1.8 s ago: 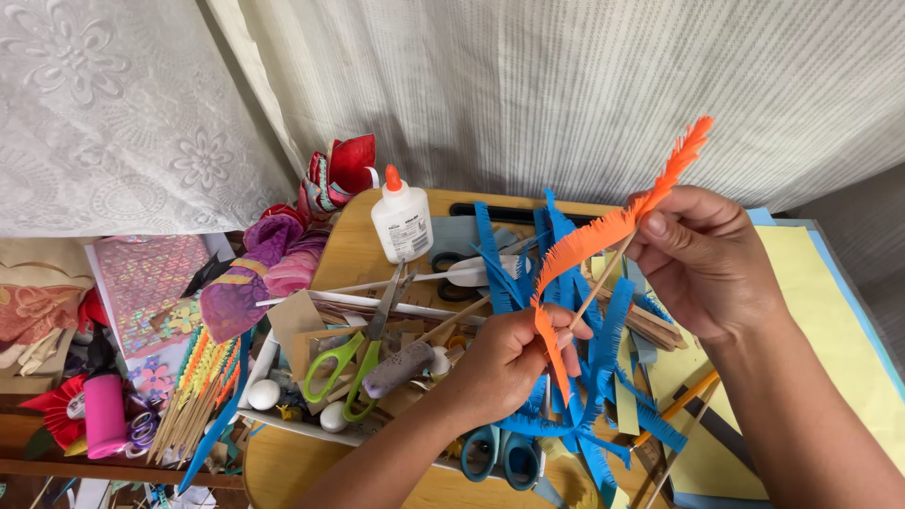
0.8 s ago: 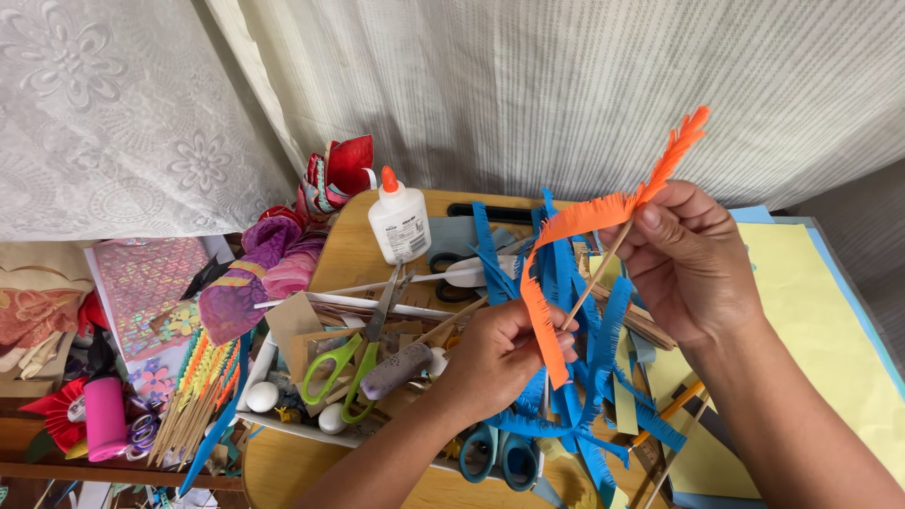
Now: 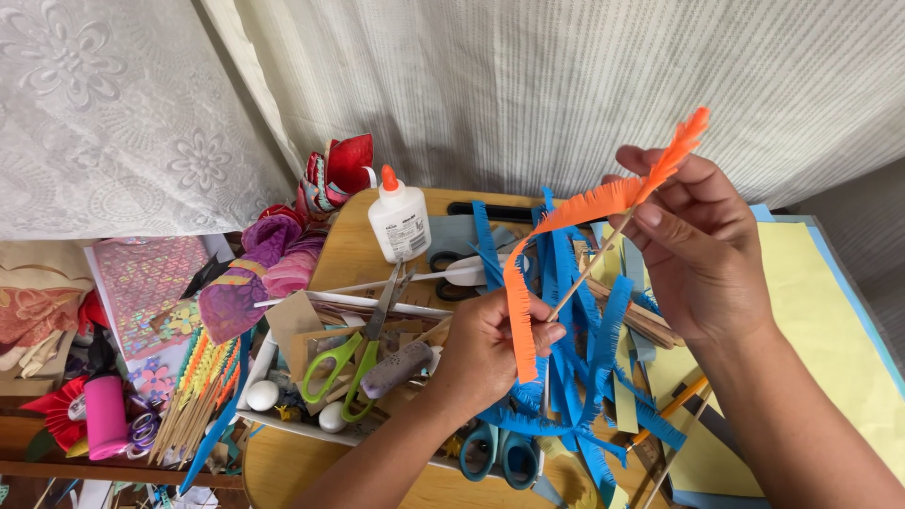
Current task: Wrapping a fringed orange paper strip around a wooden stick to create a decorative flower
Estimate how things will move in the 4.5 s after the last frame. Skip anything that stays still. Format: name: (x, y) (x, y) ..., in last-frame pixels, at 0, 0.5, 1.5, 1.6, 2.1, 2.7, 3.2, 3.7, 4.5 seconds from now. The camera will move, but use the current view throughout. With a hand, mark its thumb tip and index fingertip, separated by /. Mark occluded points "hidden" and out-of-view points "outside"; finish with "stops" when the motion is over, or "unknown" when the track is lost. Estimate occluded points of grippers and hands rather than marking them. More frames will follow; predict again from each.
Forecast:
thin wooden stick: (600, 254) (630, 268) (601, 250) (600, 251) (602, 251) (604, 248) (606, 248) stops
fringed orange paper strip: (608, 199) (635, 237) (659, 196) stops
left hand: (563, 332)/(550, 325) (571, 355)/(556, 343) (556, 327)/(544, 326) (555, 327)/(543, 326) (557, 328)/(548, 325) (557, 331)/(556, 324) (558, 330)/(564, 320) (559, 329)/(569, 323) (562, 331)/(574, 331)
right hand: (643, 212)/(650, 161) (668, 237)/(658, 151) (650, 218)/(650, 207) (652, 220)/(655, 205) (648, 220)/(647, 210) (647, 213)/(651, 198) (648, 214)/(652, 199) (651, 212)/(651, 198) (645, 215)/(652, 177)

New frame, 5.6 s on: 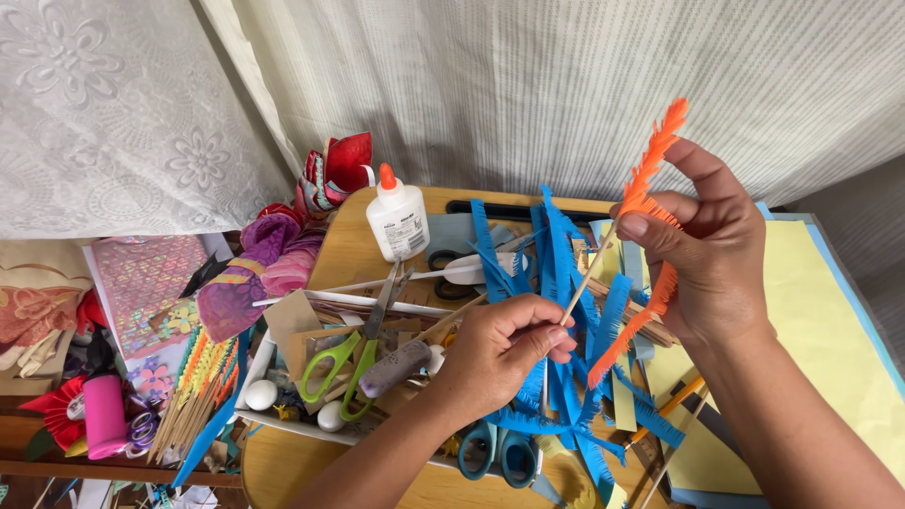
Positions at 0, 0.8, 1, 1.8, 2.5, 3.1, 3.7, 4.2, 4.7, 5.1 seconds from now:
thin wooden stick: (601, 254) (602, 254) (602, 253) (606, 248) (609, 257) (613, 255) (602, 242) (597, 237) stops
fringed orange paper strip: (635, 201) (635, 202) (636, 199) (642, 195) (636, 211) (658, 212) (660, 193) (648, 194) stops
left hand: (562, 333)/(569, 327) (564, 332)/(576, 334) (565, 336)/(569, 337) (570, 344)/(547, 337) (564, 336)/(558, 330) (560, 333)/(548, 335) (546, 312)/(562, 296) (539, 307)/(555, 299) (540, 307)/(546, 300) (535, 304)/(538, 300)
right hand: (624, 224)/(659, 152) (626, 224)/(649, 150) (631, 221)/(659, 148) (636, 223)/(646, 211) (641, 223)/(642, 165) (646, 232)/(641, 206) (645, 207)/(645, 213) (638, 212)/(638, 212) (635, 216)/(639, 207) (658, 220)/(635, 211)

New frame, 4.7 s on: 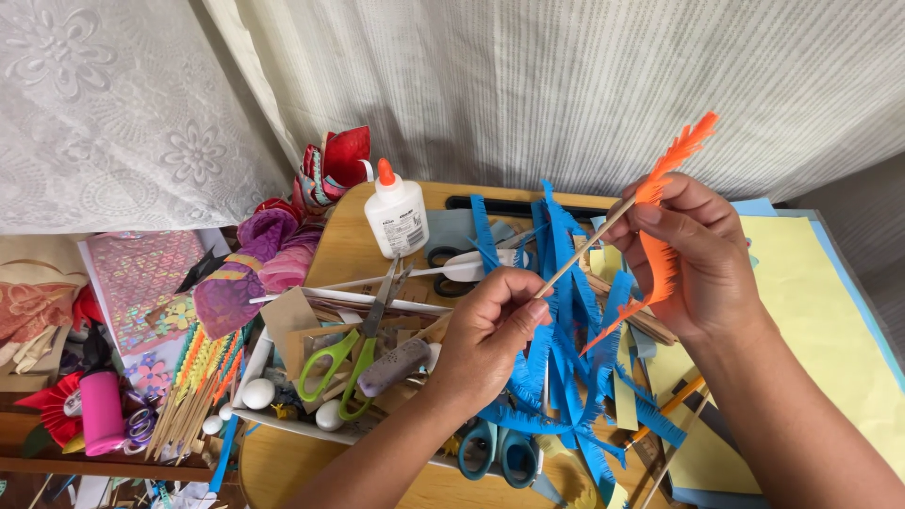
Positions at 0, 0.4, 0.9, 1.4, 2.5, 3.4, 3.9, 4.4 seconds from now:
thin wooden stick: (600, 233) (599, 232) (600, 232) (602, 231) (598, 230) (605, 230) (611, 237) (619, 239)
left hand: (542, 305)/(548, 299) (536, 302)/(540, 298) (537, 302)/(542, 301) (535, 298)/(538, 296) (535, 298)/(528, 290) (542, 304)/(538, 300) (548, 312)/(547, 311) (551, 316)/(552, 321)
right hand: (640, 213)/(644, 204) (664, 217)/(640, 208) (644, 203)/(643, 205) (644, 200)/(647, 201) (642, 208)/(645, 200) (643, 208)/(640, 196) (647, 213)/(645, 204) (649, 217)/(653, 189)

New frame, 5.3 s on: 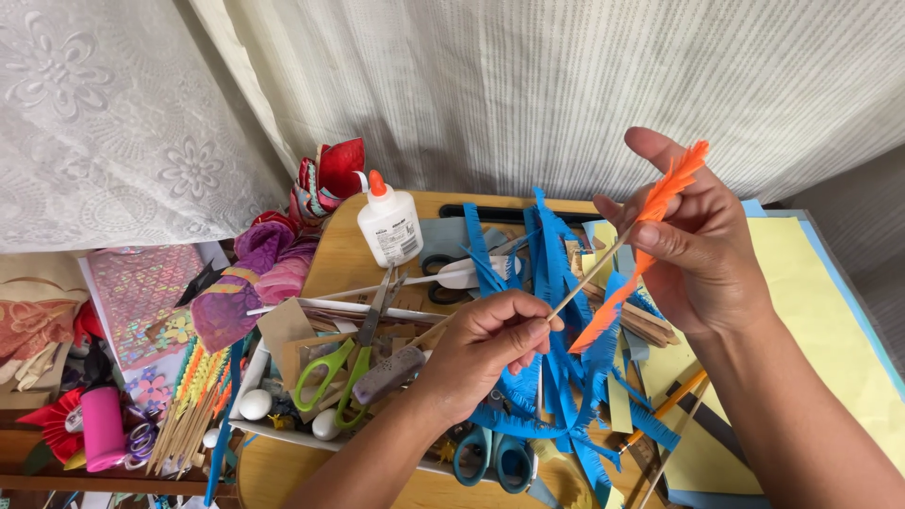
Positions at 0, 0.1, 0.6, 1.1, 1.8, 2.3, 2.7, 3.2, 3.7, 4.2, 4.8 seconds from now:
thin wooden stick: (609, 253) (609, 252) (603, 249) (603, 253) (590, 247) (591, 250) (593, 252) (598, 261) (609, 263) (602, 258) (596, 252)
fringed orange paper strip: (652, 212) (651, 211) (643, 205) (640, 208) (624, 205) (625, 204) (624, 205) (617, 219) (634, 215) (642, 203) (630, 203)
left hand: (545, 326)/(558, 331) (544, 325)/(557, 331) (544, 323)/(562, 329) (550, 328)/(571, 343) (546, 327)/(558, 323) (550, 328)/(564, 326) (551, 330)/(572, 327) (555, 331)/(576, 339) (559, 338)/(586, 346) (566, 347)/(579, 324) (557, 338)/(577, 326)
right hand: (638, 234)/(633, 140) (636, 231)/(638, 139) (631, 221)/(632, 139) (628, 224)/(636, 136) (616, 222)/(654, 136) (614, 223)/(651, 140) (613, 224)/(632, 145) (618, 228)/(631, 136) (629, 233)/(641, 122) (621, 218)/(683, 115) (617, 220)/(666, 121)

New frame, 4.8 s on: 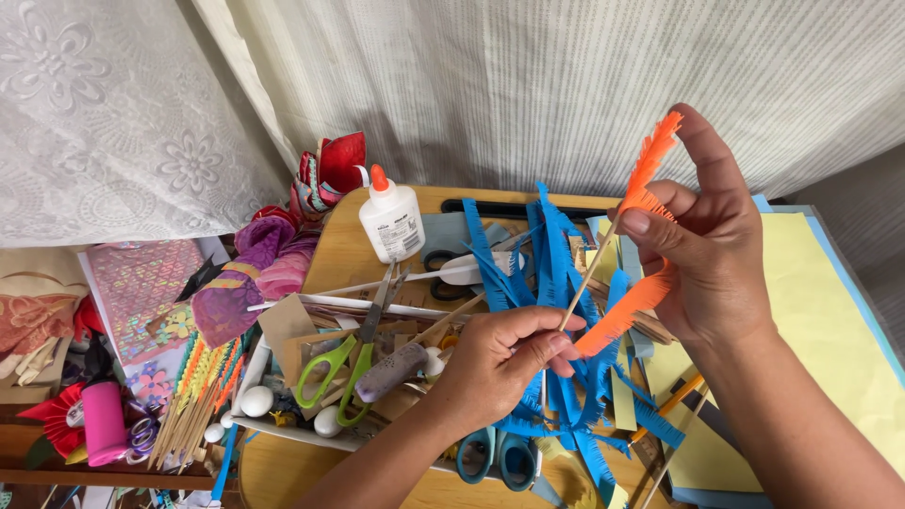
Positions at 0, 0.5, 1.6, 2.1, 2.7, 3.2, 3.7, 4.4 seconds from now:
right hand: (625, 216)/(675, 115) (621, 221)/(653, 128) (632, 209)/(667, 126) (633, 209)/(654, 127) (634, 209)/(666, 128) (631, 214)/(673, 118) (630, 220)/(649, 125) (631, 213)/(666, 122)

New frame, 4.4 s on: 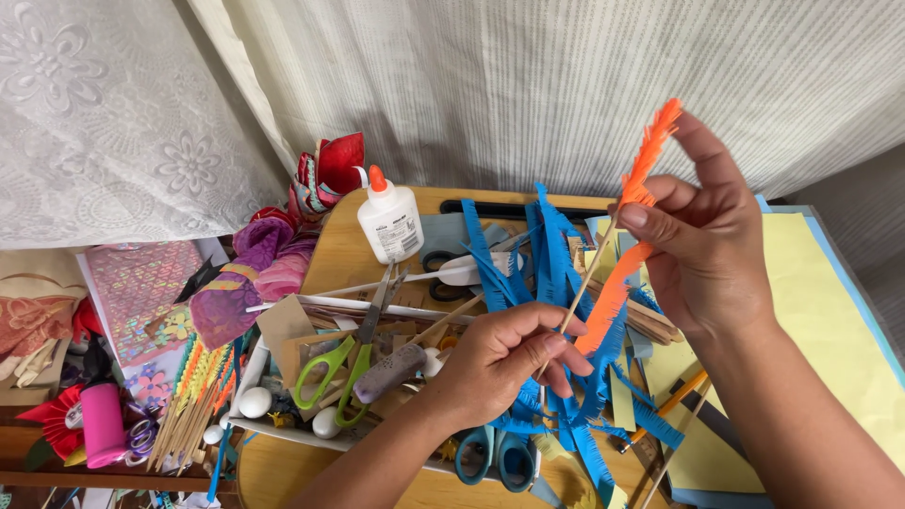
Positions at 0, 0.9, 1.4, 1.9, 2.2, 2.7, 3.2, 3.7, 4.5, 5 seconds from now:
thin wooden stick: (604, 245) (597, 246) (574, 259) (565, 257) (551, 242) (549, 247) (534, 246) (546, 254) stops
fringed orange paper strip: (635, 194) (627, 196) (601, 220) (590, 243) (573, 236) (566, 242) (553, 245) stops
left hand: (560, 337)/(581, 337) (562, 338)/(586, 337) (550, 310)/(556, 270) (556, 261)/(566, 246) (540, 246)/(548, 238) (537, 251)/(545, 242) (521, 252)/(529, 243) (529, 262)/(538, 251) (530, 259)/(538, 254) (536, 255)/(543, 252)
right hand: (630, 214)/(665, 122) (615, 214)/(681, 112) (590, 240)/(637, 133) (570, 265)/(641, 149) (571, 268)/(594, 190) (565, 260)/(600, 206) (559, 247)/(581, 248) (566, 252)/(566, 252) (567, 259)/(569, 228) (556, 259)/(562, 246)

